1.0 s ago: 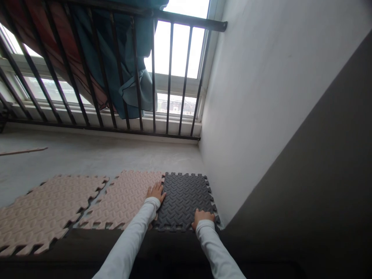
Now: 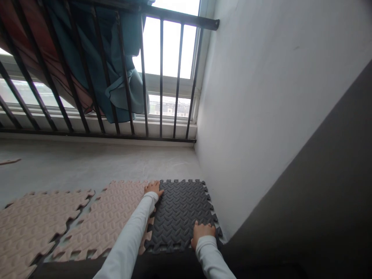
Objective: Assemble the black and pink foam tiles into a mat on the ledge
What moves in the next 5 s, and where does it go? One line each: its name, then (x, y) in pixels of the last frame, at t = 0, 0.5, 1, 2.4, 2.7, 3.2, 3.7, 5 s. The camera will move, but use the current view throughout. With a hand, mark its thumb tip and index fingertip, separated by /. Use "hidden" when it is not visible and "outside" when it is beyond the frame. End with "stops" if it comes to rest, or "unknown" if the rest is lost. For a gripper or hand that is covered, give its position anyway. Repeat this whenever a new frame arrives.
black foam tile: (181, 212) (183, 211) (187, 207) (182, 216) stops
pink foam tile: (29, 231) (29, 231) (29, 231) (174, 201) (175, 195) (175, 195) (176, 182) (181, 167)
left hand: (163, 189)/(160, 182) (160, 193)/(157, 187) (134, 230)/(139, 220) (185, 253)/(191, 223) (185, 240)/(194, 214) (152, 234)/(140, 216) (152, 239)/(141, 218) (152, 242)/(140, 219)

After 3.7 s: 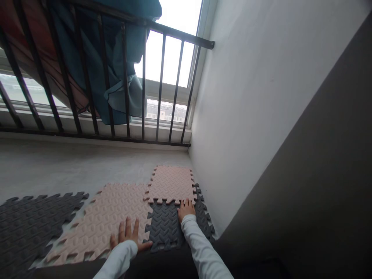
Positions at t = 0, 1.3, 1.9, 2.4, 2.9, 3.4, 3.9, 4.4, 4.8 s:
pink foam tile: (171, 184) (176, 171) stops
right hand: (178, 209)/(182, 200) (180, 188)/(188, 181) (176, 188)/(181, 182) (167, 189)/(172, 182) (162, 187)/(165, 184) (163, 188)/(166, 182) (159, 187)/(164, 182) (154, 190)/(159, 183) (167, 186)/(176, 181)

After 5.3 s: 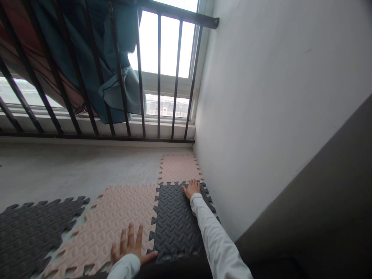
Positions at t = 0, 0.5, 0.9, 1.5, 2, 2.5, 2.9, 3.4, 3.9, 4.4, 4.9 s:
black foam tile: (32, 236) (32, 236) (32, 236) (32, 236) outside (48, 200) (136, 167) (138, 169) stops
right hand: (182, 186)/(191, 180) (188, 186)/(197, 180) (167, 191)/(172, 183) (169, 195)/(181, 184) (168, 198)/(176, 189) (166, 198)/(176, 190) (167, 198)/(178, 188) stops

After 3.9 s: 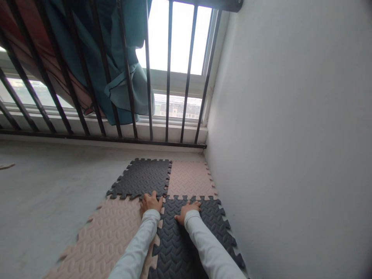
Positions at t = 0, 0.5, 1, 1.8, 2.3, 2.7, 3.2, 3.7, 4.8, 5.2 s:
left hand: (161, 196)/(155, 195) (162, 195)/(156, 195) (160, 202)/(158, 194) (163, 203)/(163, 195) (170, 199)/(167, 190) (160, 203)/(156, 193) (157, 203)/(156, 194) (149, 203)/(147, 196) (126, 201)/(124, 194) (134, 214)/(121, 199)

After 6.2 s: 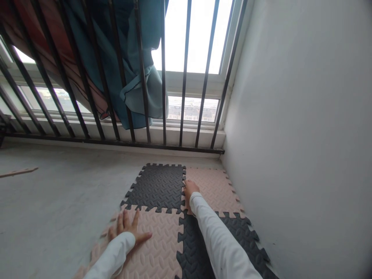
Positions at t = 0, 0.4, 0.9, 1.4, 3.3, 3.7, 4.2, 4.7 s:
black foam tile: (219, 246) (219, 246) (219, 246) (219, 246) (219, 246) (219, 246) (220, 270) (220, 268)
pink foam tile: (144, 243) (144, 243) (144, 243) (144, 243) (144, 243) (144, 243) (136, 238) (135, 238)
left hand: (149, 233)/(136, 212) (148, 234)/(136, 212) (148, 233)/(136, 212) (148, 234)/(136, 212) (156, 255)/(156, 234) outside outside outside
right hand: (185, 187)/(184, 184) (184, 179)/(183, 178) (182, 178)/(182, 179) (178, 172)/(183, 169) outside outside outside outside

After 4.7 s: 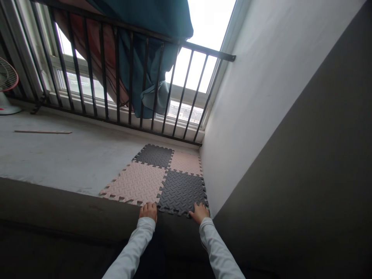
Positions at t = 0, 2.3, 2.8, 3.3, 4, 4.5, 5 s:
left hand: (152, 211)/(154, 206) (157, 214)/(156, 206) (168, 217)/(160, 205) (166, 222)/(160, 205) (155, 209)/(157, 202) (153, 207)/(156, 199) (153, 201)/(156, 195)

